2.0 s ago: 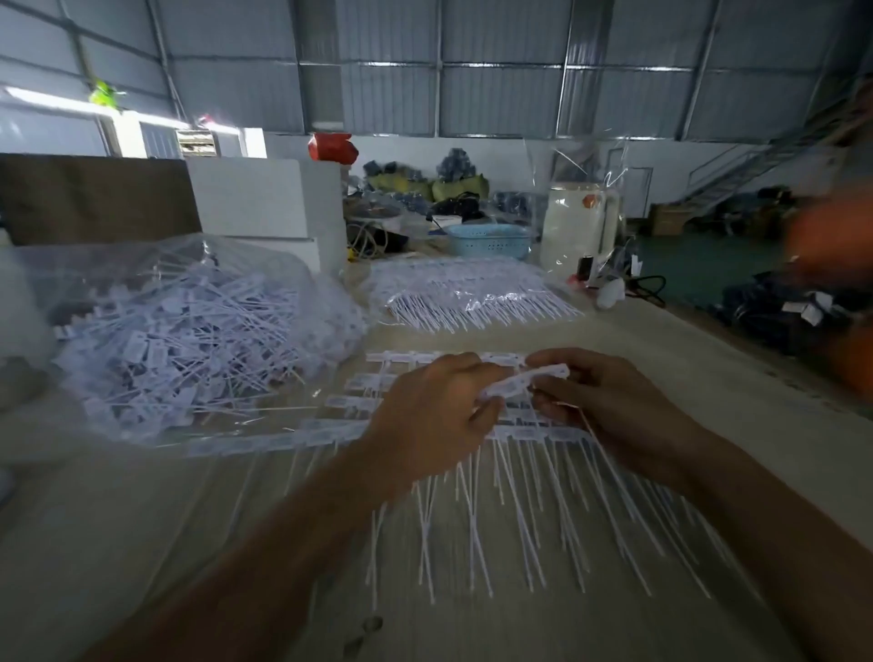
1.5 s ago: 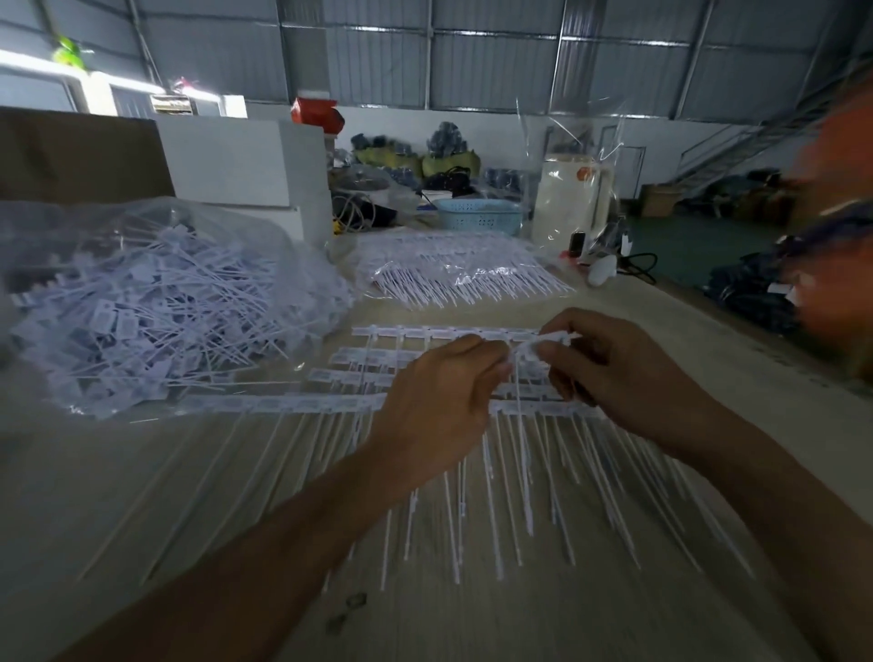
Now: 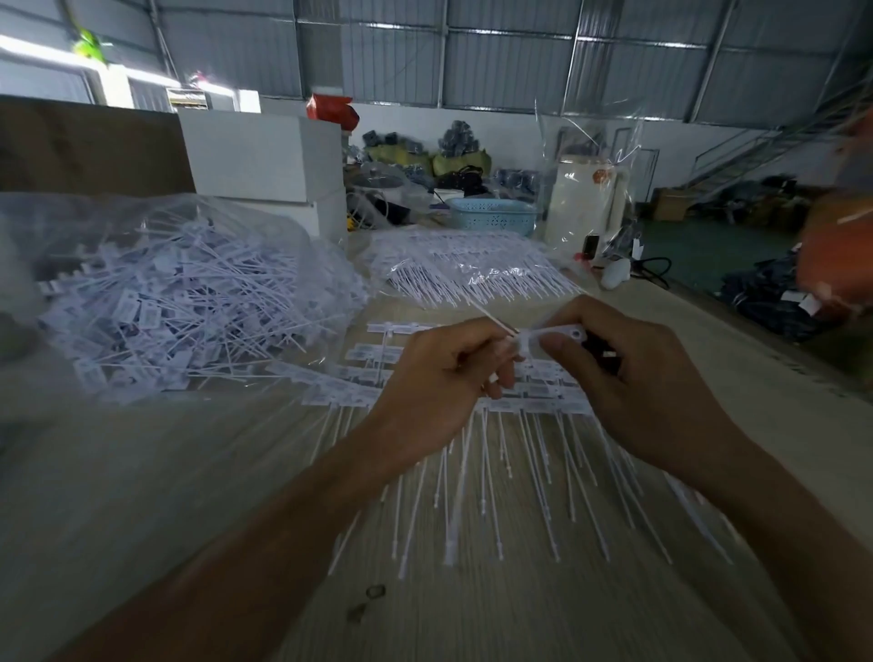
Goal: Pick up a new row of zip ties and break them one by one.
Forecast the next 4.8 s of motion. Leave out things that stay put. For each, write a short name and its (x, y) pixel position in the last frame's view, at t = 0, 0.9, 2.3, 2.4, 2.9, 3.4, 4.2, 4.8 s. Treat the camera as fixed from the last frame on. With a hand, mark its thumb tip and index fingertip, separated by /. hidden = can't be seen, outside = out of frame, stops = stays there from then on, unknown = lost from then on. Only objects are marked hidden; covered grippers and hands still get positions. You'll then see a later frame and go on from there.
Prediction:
row of white zip ties: (389, 393) (382, 396) (372, 386) (369, 383) (375, 379) (401, 388) (383, 372) (408, 336)
bunch of loose white zip ties: hidden (583, 409) (560, 391) (556, 392) (562, 364) (553, 343) (542, 401) (552, 369)
left hand: (504, 340)/(518, 359) (514, 354)/(524, 325) (514, 355)/(501, 336) (511, 357)/(497, 345) (498, 355)/(509, 317) (491, 343)/(496, 374) (513, 355)/(507, 336) (479, 348)/(489, 324)
right hand: (549, 330)/(544, 344) (529, 322)/(532, 363) (527, 312)/(498, 341) (521, 323)/(501, 347) (538, 319)/(516, 316) (539, 332)/(533, 352) (510, 320)/(501, 387) (526, 322)/(529, 378)

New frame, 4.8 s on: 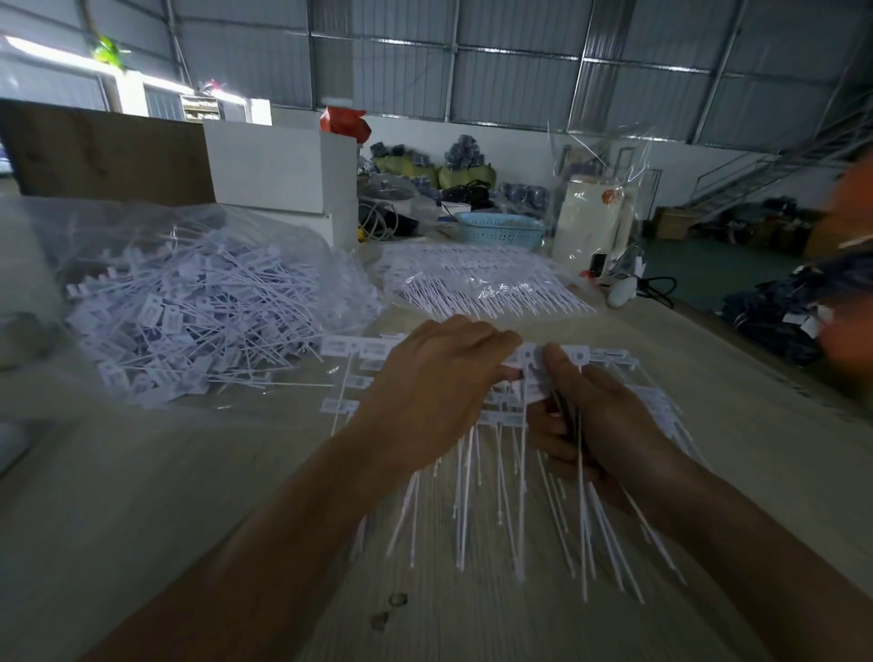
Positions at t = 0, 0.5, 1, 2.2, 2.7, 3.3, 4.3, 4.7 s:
row of white zip ties: (430, 352) (468, 402) (454, 408) (456, 349) (480, 396) (482, 400) (507, 352) (505, 376)
bunch of loose white zip ties: (570, 389) (562, 378) (609, 344) (574, 366) (581, 359) (589, 348) stops
left hand: (498, 366)/(507, 342) (509, 357)/(517, 373) (514, 353)/(528, 374) (483, 376)/(500, 350) (519, 363)/(524, 386) (532, 382)/(537, 357) (501, 370)/(522, 323) (503, 354)/(527, 340)
right hand: (546, 342)/(547, 397) (544, 355)/(558, 422) (607, 304)/(590, 362) (527, 350)/(527, 387) (550, 357)/(557, 388) (575, 328)/(590, 379) (558, 337)/(561, 378) (550, 353)/(571, 406)

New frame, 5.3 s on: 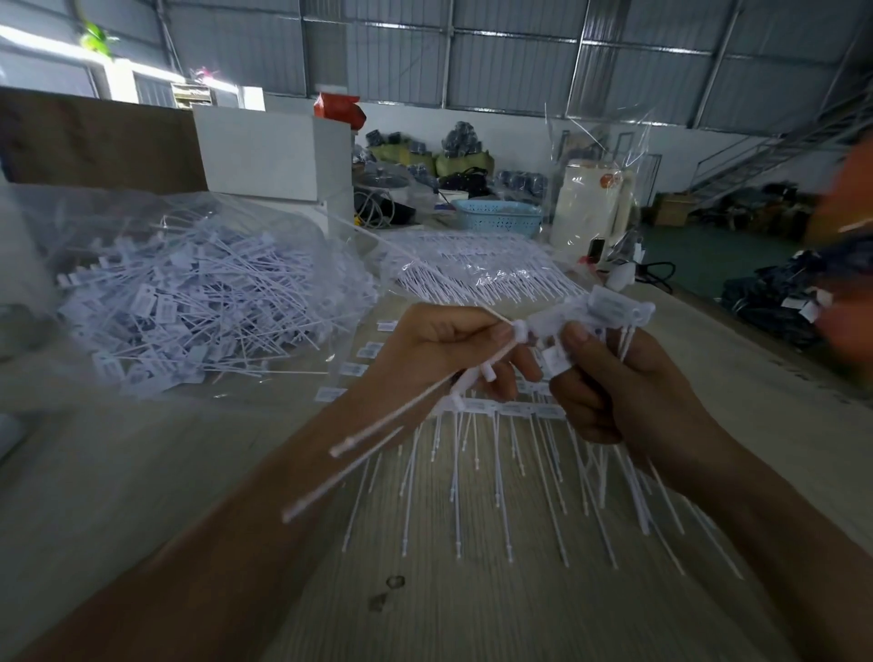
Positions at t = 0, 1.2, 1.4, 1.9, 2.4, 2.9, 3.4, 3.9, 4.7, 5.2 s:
row of white zip ties: (484, 366) (511, 337) (512, 345) (517, 342) (506, 369) (497, 371) (507, 356) (524, 361) (538, 332) (508, 324)
bunch of loose white zip ties: (600, 321) (580, 340) (581, 334) (584, 330) (584, 329) (727, 281) (568, 327) (584, 325) (576, 335) (560, 332)
left hand: (502, 333)/(525, 344) (506, 356)/(511, 310) (481, 364)/(509, 329) (487, 358)/(526, 338) (509, 354)/(532, 364) (506, 360)/(529, 365) (535, 368)/(535, 331) (506, 335)/(525, 339) (516, 327)/(532, 295) (511, 326)/(524, 284)
right hand: (575, 322)/(581, 384) (550, 321)/(560, 372) (546, 322)/(552, 369) (546, 330)/(556, 373) (552, 331)/(541, 341) (694, 273)/(681, 290) (537, 328)/(534, 370) (549, 333)/(550, 369) (545, 329)/(541, 375) (524, 331)/(514, 369)

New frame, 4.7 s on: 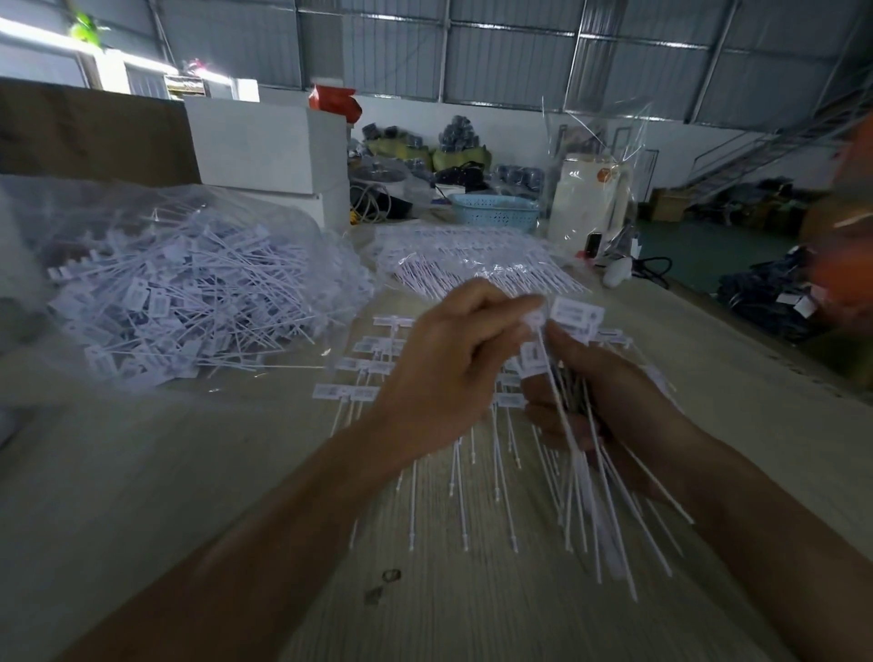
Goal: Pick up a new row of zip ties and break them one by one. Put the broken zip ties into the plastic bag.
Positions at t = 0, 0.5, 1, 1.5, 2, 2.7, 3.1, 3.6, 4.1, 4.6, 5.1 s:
row of white zip ties: (535, 325) (505, 317) hidden hidden hidden hidden hidden hidden hidden hidden hidden
bunch of loose white zip ties: (573, 328) (557, 324) (410, 48) (110, 286) (98, 252) hidden hidden hidden hidden hidden hidden
clear plastic bag of loose zip ties: (195, 287) (195, 287) (195, 287) (188, 281) (164, 286) (186, 271) (195, 284) (204, 267) (196, 274) (184, 285) (184, 285)
row of white zip ties: (499, 400) (499, 400) (499, 400) (499, 400) (499, 400) (499, 400) (499, 400) (499, 400) (499, 400) (488, 392) (477, 350)
left hand: (513, 320)/(529, 287) (508, 319)/(521, 276) (172, 273)/(153, 228) (6, 302)/outside outside outside (369, 385)/(344, 337) (242, 229)/(260, 227) (257, 243)/(258, 233) (441, 388)/(447, 373) (421, 333)/(424, 333)
right hand: (542, 322)/(538, 368) (521, 323)/(511, 362) (368, 51)/(356, 76) (139, 289)/(96, 250) (99, 272)/(67, 216) (339, 338)/(330, 332) (553, 347)/(542, 343) (562, 345)/(546, 342) (554, 358)/(538, 351) (518, 405)/(508, 386) (558, 362)/(560, 361)

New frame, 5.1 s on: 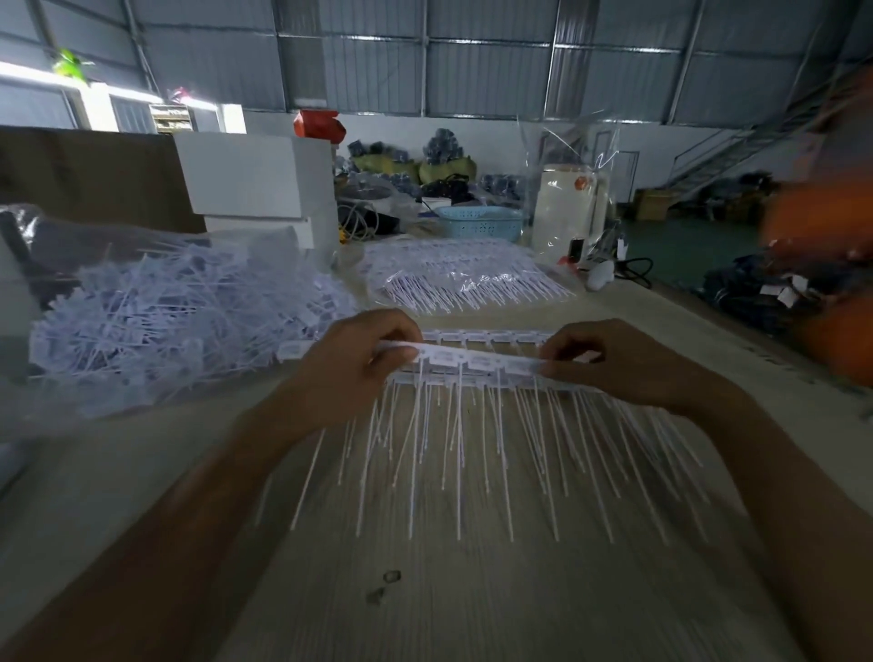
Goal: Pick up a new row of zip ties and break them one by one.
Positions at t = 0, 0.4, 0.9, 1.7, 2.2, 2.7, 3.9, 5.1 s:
row of white zip ties: (464, 359) (432, 367) (369, 398) (343, 408) (352, 395) (361, 406) (372, 401) (377, 371)
bunch of loose white zip ties: hidden hidden hidden hidden (549, 396) (529, 349) (520, 347) (541, 350)
left hand: (411, 346)/(414, 345) (457, 358)/(453, 322) (470, 367)/(482, 344) (490, 369)/(483, 345) (463, 363)/(461, 346) (460, 356)/(471, 383) (461, 357)/(465, 357) (458, 361)/(468, 328)
right hand: (542, 365)/(543, 364) (526, 371)/(517, 372) (520, 346)/(521, 361) (514, 339)/(501, 363) (498, 333)/(504, 365) (509, 342)/(504, 347) (495, 339)/(498, 356) (503, 328)/(505, 351)

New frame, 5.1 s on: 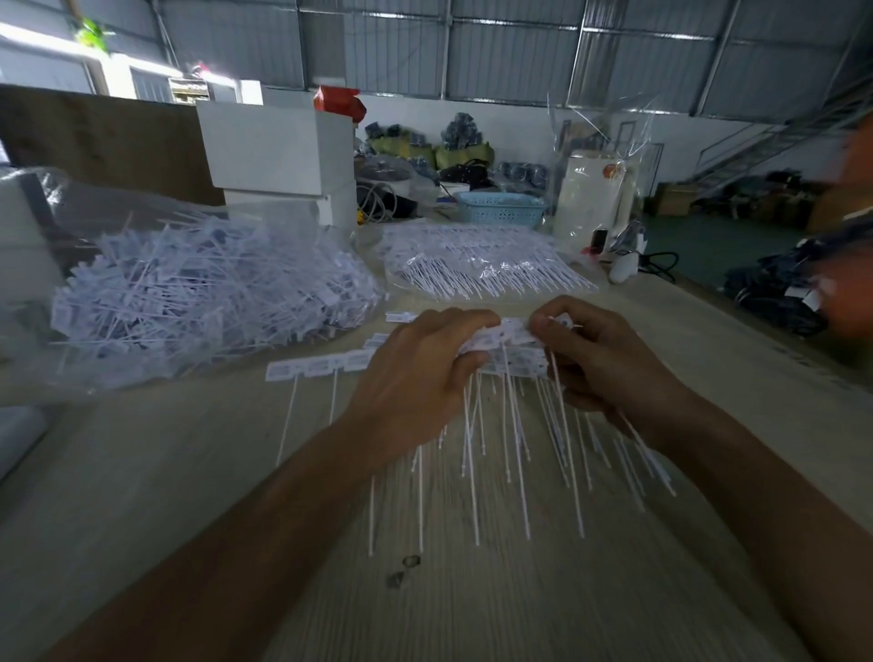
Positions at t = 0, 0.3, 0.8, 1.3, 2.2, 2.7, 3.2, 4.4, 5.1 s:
row of white zip ties: (396, 355) (402, 372) (434, 388) (395, 362) (419, 349) hidden hidden (393, 341) (419, 346)
bunch of loose white zip ties: (570, 341) (552, 338) (632, 275) (544, 374) (551, 346) hidden hidden (498, 370) (512, 346)
left hand: (483, 349)/(494, 315) (482, 339)/(493, 339) (513, 364)/(528, 366) (504, 355)/(488, 338) (478, 353)/(489, 325) unknown
right hand: (532, 316)/(532, 340) (515, 332)/(518, 344) (606, 271)/(608, 281) (515, 310)/(502, 338) (514, 332)/(517, 349) unknown

